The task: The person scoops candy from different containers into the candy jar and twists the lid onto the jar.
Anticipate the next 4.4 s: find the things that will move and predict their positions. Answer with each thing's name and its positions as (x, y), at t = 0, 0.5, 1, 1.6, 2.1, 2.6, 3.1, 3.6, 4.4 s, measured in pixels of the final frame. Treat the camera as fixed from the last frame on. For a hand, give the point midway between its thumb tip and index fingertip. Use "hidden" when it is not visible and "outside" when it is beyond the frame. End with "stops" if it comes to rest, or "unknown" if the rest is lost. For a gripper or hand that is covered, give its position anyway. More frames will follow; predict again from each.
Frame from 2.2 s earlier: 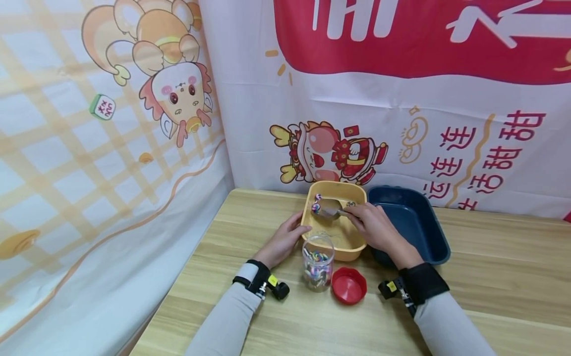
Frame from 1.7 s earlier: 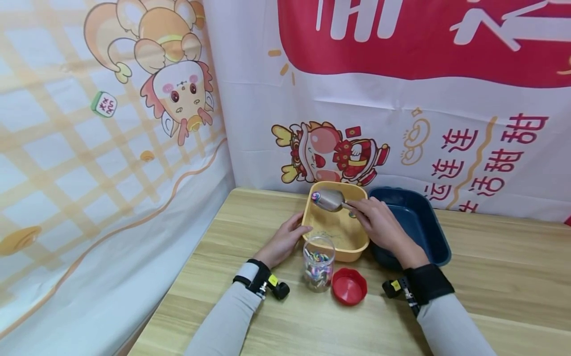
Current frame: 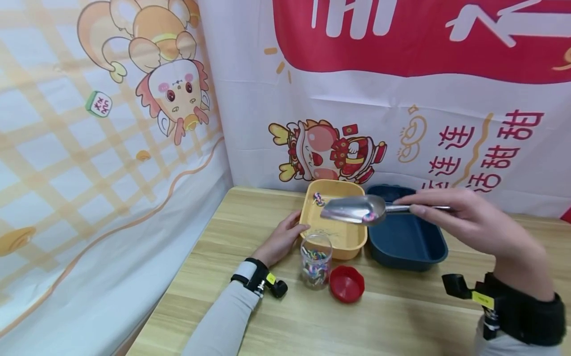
metal scoop: (366, 210) (367, 237) (365, 228) (348, 218) (345, 204) (337, 206) (332, 209) (333, 203) (332, 167)
colorful swirl candy: (369, 216) (339, 243) hidden hidden hidden hidden hidden hidden hidden
right hand: (401, 209) (396, 232) (386, 224) (352, 224) (354, 219) (346, 218) (340, 218) (347, 210) (349, 186)

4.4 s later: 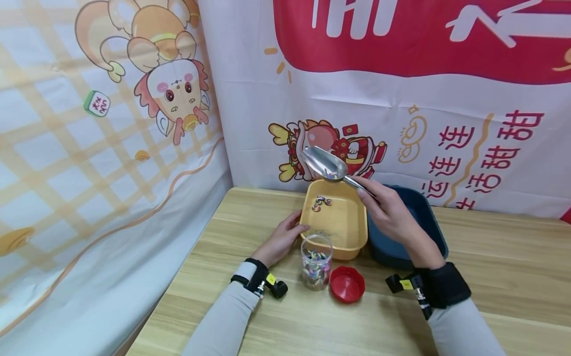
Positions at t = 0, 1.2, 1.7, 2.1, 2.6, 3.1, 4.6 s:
metal scoop: (332, 167) (358, 229) (358, 230) (352, 209) (343, 209) (330, 208) (337, 172)
small clump of swirl candies: (330, 175) (353, 236) hidden hidden hidden hidden hidden
colorful swirl candy: hidden hidden hidden hidden (316, 208) (314, 205) (320, 167)
right hand: (349, 186) (377, 220) (378, 221) (369, 206) (350, 210) (338, 216) (350, 189)

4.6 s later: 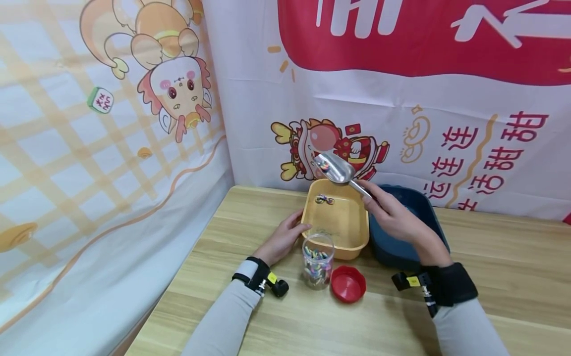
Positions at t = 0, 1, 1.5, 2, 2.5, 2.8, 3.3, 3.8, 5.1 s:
metal scoop: (340, 171) (355, 217) (367, 229) (367, 230) (369, 223) (371, 211) (349, 211) (343, 205) (333, 193)
colorful swirl candy: (323, 166) (364, 222) (371, 234) (341, 241) hidden hidden hidden hidden hidden
right hand: (353, 189) (377, 210) (387, 221) (387, 223) (388, 218) (381, 211) (357, 218) (345, 216) (340, 208)

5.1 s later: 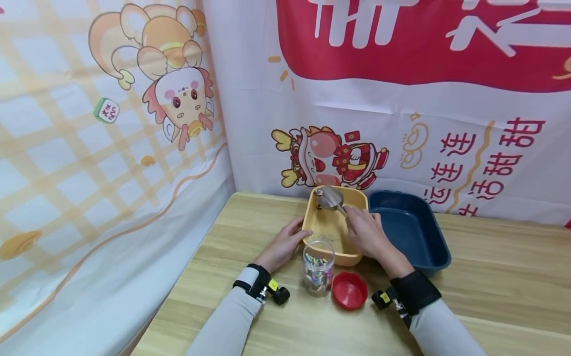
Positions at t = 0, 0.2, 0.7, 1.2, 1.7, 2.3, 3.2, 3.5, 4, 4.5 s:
metal scoop: (333, 199) (336, 190) (351, 170) (354, 227) (363, 236) (344, 211) (332, 211) (330, 210) (331, 209) (334, 198)
colorful swirl candy: (319, 193) (321, 181) (336, 202) (358, 233) hidden hidden hidden hidden hidden hidden
colorful swirl candy: hidden hidden (323, 204) (323, 204) (323, 204) (323, 204) (323, 204) (323, 203) (320, 204) (322, 190)
right hand: (340, 213) (343, 204) (373, 183) (378, 220) (381, 228) (351, 216) (338, 226) (335, 223) (335, 224) (338, 214)

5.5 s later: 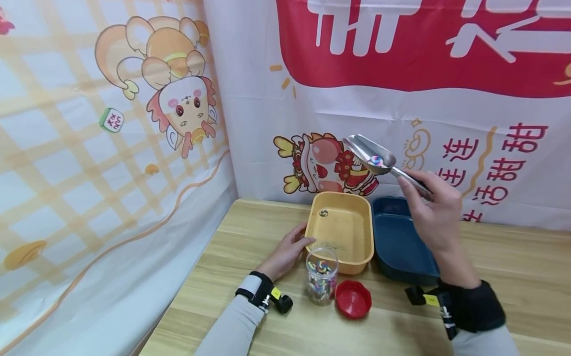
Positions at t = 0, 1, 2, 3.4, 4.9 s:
metal scoop: (378, 159) (368, 244) (357, 217) (334, 213) (369, 189)
colorful swirl candy: (377, 160) (345, 252) hidden hidden hidden
right hand: (395, 178) (393, 236) (365, 221) (341, 227) (398, 198)

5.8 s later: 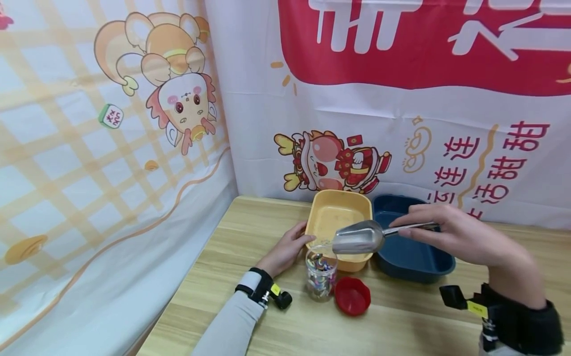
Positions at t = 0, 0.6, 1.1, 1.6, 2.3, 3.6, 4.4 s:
metal scoop: (367, 237) (345, 244) (338, 239) (377, 249) (412, 297) (413, 292) (413, 292)
clear candy jar: (321, 272) (321, 272) (321, 272) (321, 272) (321, 272) (321, 272) (339, 275)
red jar lid: (352, 296) (352, 296) (352, 296) (352, 296) (352, 296) (345, 296) (393, 286)
left hand: (311, 227) (310, 227) (309, 227) (308, 225) (297, 254) (318, 269) (338, 274)
right hand: (390, 232) (357, 240) (353, 236) (401, 247) (436, 300) (336, 293) (375, 287)

